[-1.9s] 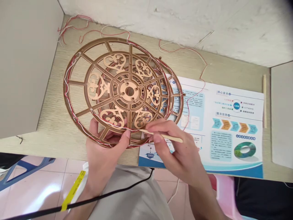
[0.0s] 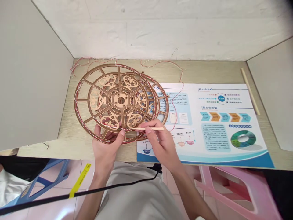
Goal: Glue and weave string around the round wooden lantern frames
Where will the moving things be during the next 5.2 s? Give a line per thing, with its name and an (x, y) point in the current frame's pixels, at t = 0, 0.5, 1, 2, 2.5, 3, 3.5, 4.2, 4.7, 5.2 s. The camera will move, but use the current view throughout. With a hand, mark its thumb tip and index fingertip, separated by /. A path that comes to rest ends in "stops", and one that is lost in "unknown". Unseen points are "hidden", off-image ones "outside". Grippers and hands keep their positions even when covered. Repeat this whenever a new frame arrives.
short wooden glue stick: (148, 128) (144, 131) (144, 129) (152, 131) (149, 132) (159, 133) (162, 132) (160, 118) (182, 124) (231, 146)
right hand: (145, 126)/(140, 130) (142, 130)/(137, 132) (141, 128)/(137, 131) (148, 130)/(143, 130) (144, 132)/(139, 132) (155, 132)/(149, 131) (155, 137)/(152, 136) (154, 123)/(150, 126) (161, 143)/(166, 114) (188, 146)/(202, 134)

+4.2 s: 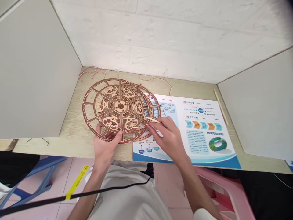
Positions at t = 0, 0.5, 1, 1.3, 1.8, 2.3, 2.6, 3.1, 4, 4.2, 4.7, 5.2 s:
short wooden glue stick: (155, 121) (172, 125) (198, 134) (154, 137) (141, 138) (143, 135) (141, 134) (140, 133) (141, 134) (142, 135) (149, 135) (178, 139)
left hand: (124, 129)/(110, 121) (124, 130)/(111, 123) (123, 129)/(111, 123) (124, 129)/(112, 123) (124, 129)/(112, 122) (124, 129)/(112, 124) (124, 129)/(110, 121) (125, 131)/(112, 122) (127, 132)/(112, 121) (126, 133)/(113, 123) (126, 133)/(113, 122) (116, 129)/(112, 120)
right hand: (150, 125)/(146, 127) (155, 141)/(160, 117) (175, 139)/(181, 125) (151, 138)/(148, 124) (137, 135)/(135, 137) (137, 136)/(134, 139) (136, 136)/(135, 140) (136, 136)/(135, 141) (137, 137)/(137, 141) (137, 138)/(136, 142) (144, 133)/(141, 136) (176, 135)/(167, 128)

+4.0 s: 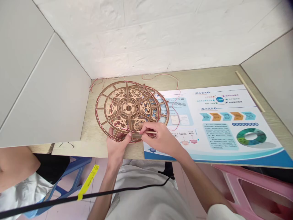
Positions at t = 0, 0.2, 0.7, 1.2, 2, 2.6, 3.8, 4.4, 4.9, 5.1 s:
round carved wooden lantern frame with red and white string: (128, 109) (128, 110) (128, 109) (128, 110) (123, 114) (122, 116) stops
short wooden glue stick: (147, 132) (148, 133) (156, 132) (187, 134) (180, 125) (177, 121) stops
left hand: (134, 132)/(121, 123) (133, 133)/(122, 125) (133, 132)/(121, 124) (123, 129)/(120, 122) (131, 145)/(118, 125) (123, 146)/(116, 155) (135, 139)/(139, 139) (132, 140)/(136, 139) (131, 141)/(134, 139) (130, 141)/(134, 138)
right hand: (143, 136)/(144, 139) (144, 136)/(143, 140) (150, 131)/(148, 134) (183, 129)/(173, 124) (153, 138)/(152, 132) (151, 134)/(148, 138) (140, 137)/(139, 140) (139, 140)/(139, 146) (137, 138)/(134, 138) (138, 137)/(136, 139)

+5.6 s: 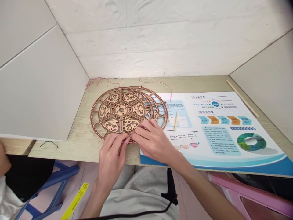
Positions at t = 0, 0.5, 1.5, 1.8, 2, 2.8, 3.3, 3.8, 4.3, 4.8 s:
left hand: (127, 139)/(130, 137) (125, 140)/(129, 138) (123, 141)/(127, 138) (123, 141)/(128, 137) (120, 140)/(124, 137) (90, 147)/(99, 150) (77, 171)/(86, 178) (113, 165)/(111, 154) (93, 167)/(98, 148) (33, 187)/(40, 169)
right hand: (135, 133)/(135, 141) (133, 136)/(134, 142) (128, 142)/(131, 146) (128, 143)/(131, 147) (130, 143)/(131, 146) (130, 140)/(126, 138) (141, 139)/(131, 137) (146, 134)/(134, 132) (134, 151)/(136, 150) (140, 146)/(138, 147)

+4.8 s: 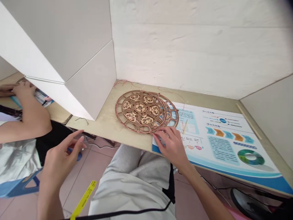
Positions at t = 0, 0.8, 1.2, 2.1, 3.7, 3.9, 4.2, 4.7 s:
left hand: (82, 137)/(81, 131) (92, 148)/(94, 132) (83, 150)/(86, 129) (81, 151)/(81, 141) unknown
right hand: (155, 134)/(153, 135) (116, 157)/(110, 137) (114, 189)/(101, 188) (174, 151)/(152, 150) (138, 153)/(136, 146) (149, 171)/(146, 166) (184, 149)/(174, 138) (154, 133)/(156, 124)

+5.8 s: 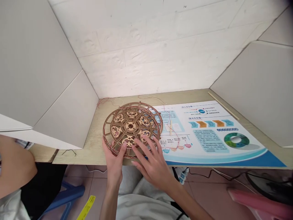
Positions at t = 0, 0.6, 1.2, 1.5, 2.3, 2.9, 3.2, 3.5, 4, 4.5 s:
left hand: (127, 142)/(106, 132) (126, 141)/(105, 134) (128, 141)/(106, 134) (129, 143)/(106, 134) (129, 144)/(106, 134) (128, 145)/(105, 135) (133, 146)/(102, 135) (136, 148)/(104, 133) (134, 146)/(106, 133) (133, 146)/(130, 144)
right hand: (134, 160)/(132, 148) (153, 148)/(149, 138) (136, 159)/(132, 149) (135, 161)/(132, 149) (136, 155)/(132, 149) (144, 149)/(138, 144) (141, 156)/(137, 146) (142, 157)/(139, 145) (147, 152)/(143, 142) (142, 144)/(140, 145)

